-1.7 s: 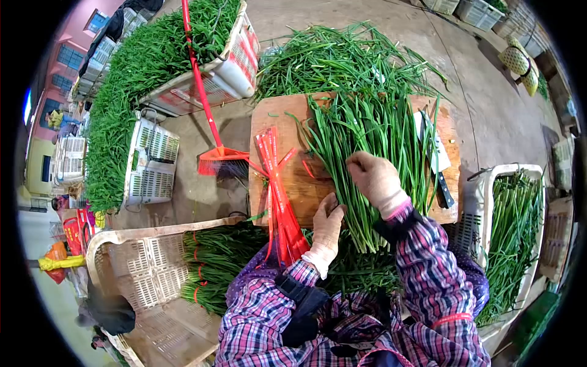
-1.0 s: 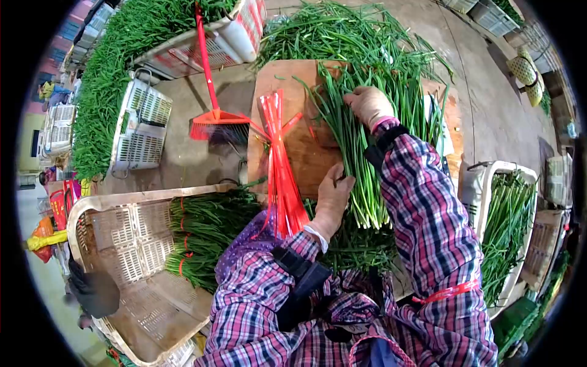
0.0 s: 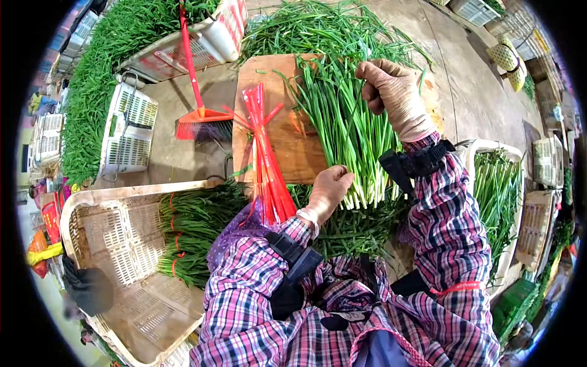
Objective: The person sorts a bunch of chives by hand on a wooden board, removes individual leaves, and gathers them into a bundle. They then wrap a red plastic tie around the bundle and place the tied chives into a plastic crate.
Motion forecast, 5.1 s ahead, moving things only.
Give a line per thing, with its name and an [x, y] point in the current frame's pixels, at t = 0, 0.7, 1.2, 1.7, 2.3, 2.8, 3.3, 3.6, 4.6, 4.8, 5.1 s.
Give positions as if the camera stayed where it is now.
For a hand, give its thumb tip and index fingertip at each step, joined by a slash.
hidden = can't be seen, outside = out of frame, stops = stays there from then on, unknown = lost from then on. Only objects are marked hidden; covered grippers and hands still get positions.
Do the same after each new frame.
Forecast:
thin chive leaf: hidden hidden [361, 68] [479, 106] hidden hidden hidden hidden hidden hidden hidden
left hand: [353, 172]/[351, 174] [358, 176]/[354, 179] [356, 177]/[355, 181] [353, 172]/[350, 174] [328, 164]/[331, 162] [319, 164]/[321, 165] [321, 160]/[317, 153] [329, 161]/[323, 151] [355, 183]/[357, 155] stops
right hand: [362, 61]/[362, 73] [367, 57]/[364, 68] [383, 58]/[379, 71] [559, 136]/[548, 130] [482, 353]/[477, 359] [472, 318]/[472, 313] [375, 174]/[396, 140] [367, 171]/[385, 137] [388, 125]/[396, 105] [365, 90]/[366, 77] [332, 63]/[327, 53]

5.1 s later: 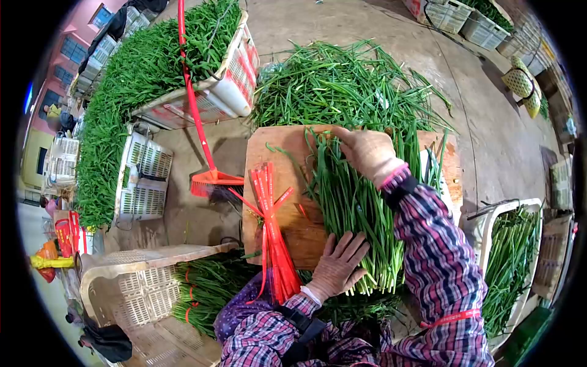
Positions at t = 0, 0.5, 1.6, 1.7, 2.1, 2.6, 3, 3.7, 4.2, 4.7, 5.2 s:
single chive leaf: hidden hidden [389, 200] [399, 209] [400, 212] hidden hidden hidden hidden hidden hidden
left hand: [364, 270]/[366, 243] [366, 270]/[366, 242] [348, 266]/[335, 240] [348, 266]/[334, 238] [356, 250]/[347, 241] [351, 248]/[352, 249] [357, 263]/[361, 262] [350, 268]/[335, 269] [349, 271]/[335, 274] [351, 279]/[351, 292] [352, 285]/[355, 294]
right hand: [344, 143]/[339, 130] [356, 131]/[342, 125] [428, 170]/[427, 154] [437, 169]/[435, 158] [439, 182]/[439, 167] [465, 165]/[460, 156] [359, 305]/[366, 301] [367, 293]/[384, 288] [376, 282]/[383, 281] [336, 309]/[345, 301] [363, 282]/[376, 280]

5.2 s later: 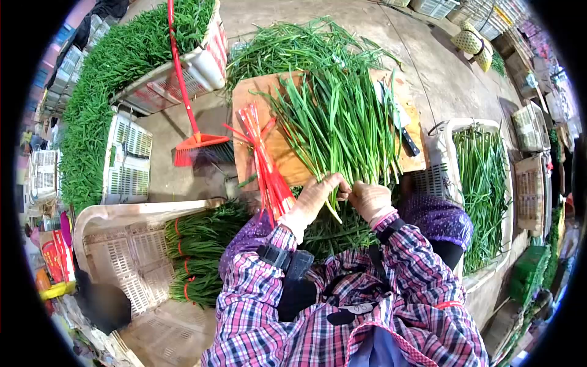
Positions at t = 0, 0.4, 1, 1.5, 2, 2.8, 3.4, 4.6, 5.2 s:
bunch of green chives: [338, 128] [338, 128] [338, 128] [338, 128] [338, 128] [338, 134] [314, 128] [325, 139] [397, 55]
chive stalk with forked leaves: hidden [367, 176] [442, 129] [391, 34] hidden hidden hidden hidden hidden
left hand: [339, 171]/[344, 186] [302, 157]/[310, 163] [313, 170]/[317, 178] [315, 174]/[309, 176] [312, 166]/[310, 171] [309, 157]/[304, 155] [324, 151]/[322, 152] [327, 179]/[326, 171] [412, 125]/[389, 81]
right hand: [349, 194]/[360, 191] [371, 186]/[372, 191] [472, 180]/[461, 188] [418, 72]/[403, 79] [359, 71]/[351, 68] [392, 158]/[401, 151] [323, 181]/[327, 161] [334, 181]/[331, 171] [409, 115]/[401, 97]

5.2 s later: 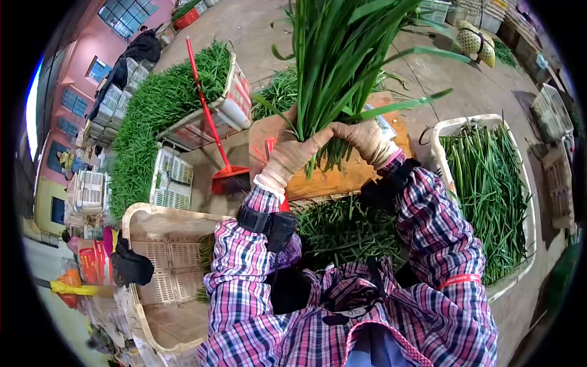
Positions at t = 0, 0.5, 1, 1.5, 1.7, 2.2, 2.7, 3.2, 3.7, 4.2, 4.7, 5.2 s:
bunch of green chives: [330, 83] [329, 79] [324, 108] [305, 137] [295, 157] [279, 193] [275, 224] [260, 207] [263, 184] [299, 181] [310, 184] [305, 185]
left hand: [330, 131]/[315, 105] [343, 114]/[331, 100] [341, 137]/[335, 128] [322, 172]/[317, 147] [315, 200]/[310, 166] [303, 221]/[314, 213] [248, 214]/[265, 204] [226, 195]/[239, 187] [273, 187]/[283, 182] [313, 207]/[320, 198] [317, 213]/[326, 205] [314, 206]/[316, 193]
right hand: [328, 124]/[329, 113] [344, 118]/[341, 102] [338, 138]/[340, 118] [330, 184]/[322, 156] [326, 208]/[314, 178] [299, 221]/[293, 201] [349, 220]/[343, 215] [366, 237]/[361, 233] [339, 224]/[335, 218] [301, 165]/[294, 155] [319, 142]/[324, 137] [355, 168]/[360, 163]

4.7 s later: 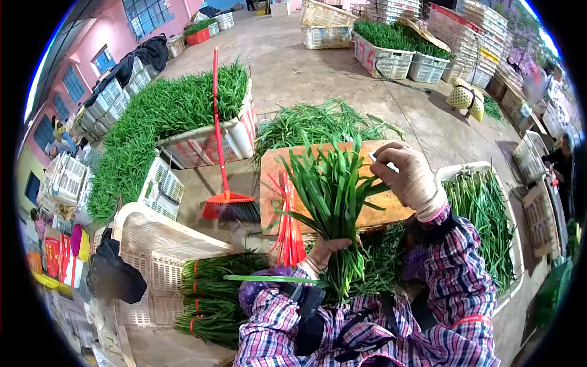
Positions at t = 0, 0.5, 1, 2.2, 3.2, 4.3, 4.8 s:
bunch of green chives: [338, 213] [329, 215] [327, 218] [353, 216] [365, 219] [355, 219] [359, 226]
left hand: [349, 240]/[355, 233] [341, 234]/[341, 223] [337, 225]/[340, 221] [357, 242]/[353, 225] [364, 249]/[364, 234] [335, 226]/[350, 225] [341, 232]/[355, 233]
right hand: [376, 168]/[381, 164] [407, 191]/[411, 188] [405, 243]/[410, 237] [409, 242]/[402, 227] [373, 251]/[371, 239] [466, 258]/[464, 246] [470, 363]/[469, 363]

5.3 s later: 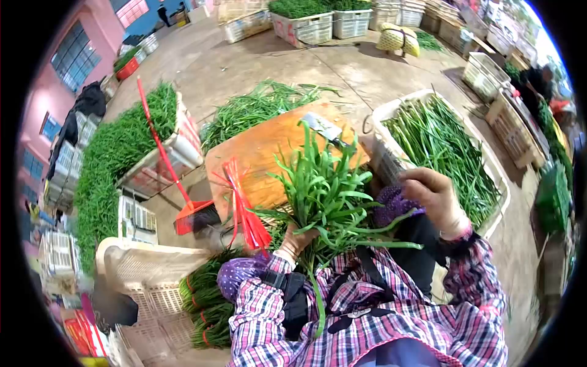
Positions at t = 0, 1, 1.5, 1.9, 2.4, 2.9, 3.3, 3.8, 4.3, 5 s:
bunch of green chives: [323, 204] [314, 212] [251, 211] [247, 233] [240, 250] [257, 253] [235, 259] [257, 183] [349, 153] [335, 162]
long chive leaf: hidden [267, 85] [225, 77] hidden hidden hidden hidden hidden hidden hidden
left hand: [312, 222]/[321, 215] [306, 232]/[306, 221] [270, 217]/[274, 214] [220, 221]/[230, 219] [196, 244]/[204, 242] [214, 247]/[222, 243] [202, 250]/[213, 248] [287, 197]/[280, 190] [325, 184]/[311, 165] [338, 184]/[330, 164]
right hand: [408, 184]/[403, 175] outside [274, 70]/[270, 67] [332, 188]/[321, 167] [358, 213]/[353, 217] [356, 245]/[344, 229] [366, 230]/[361, 228] [320, 237]/[305, 183] [333, 166]/[320, 166] [345, 188]/[316, 177]

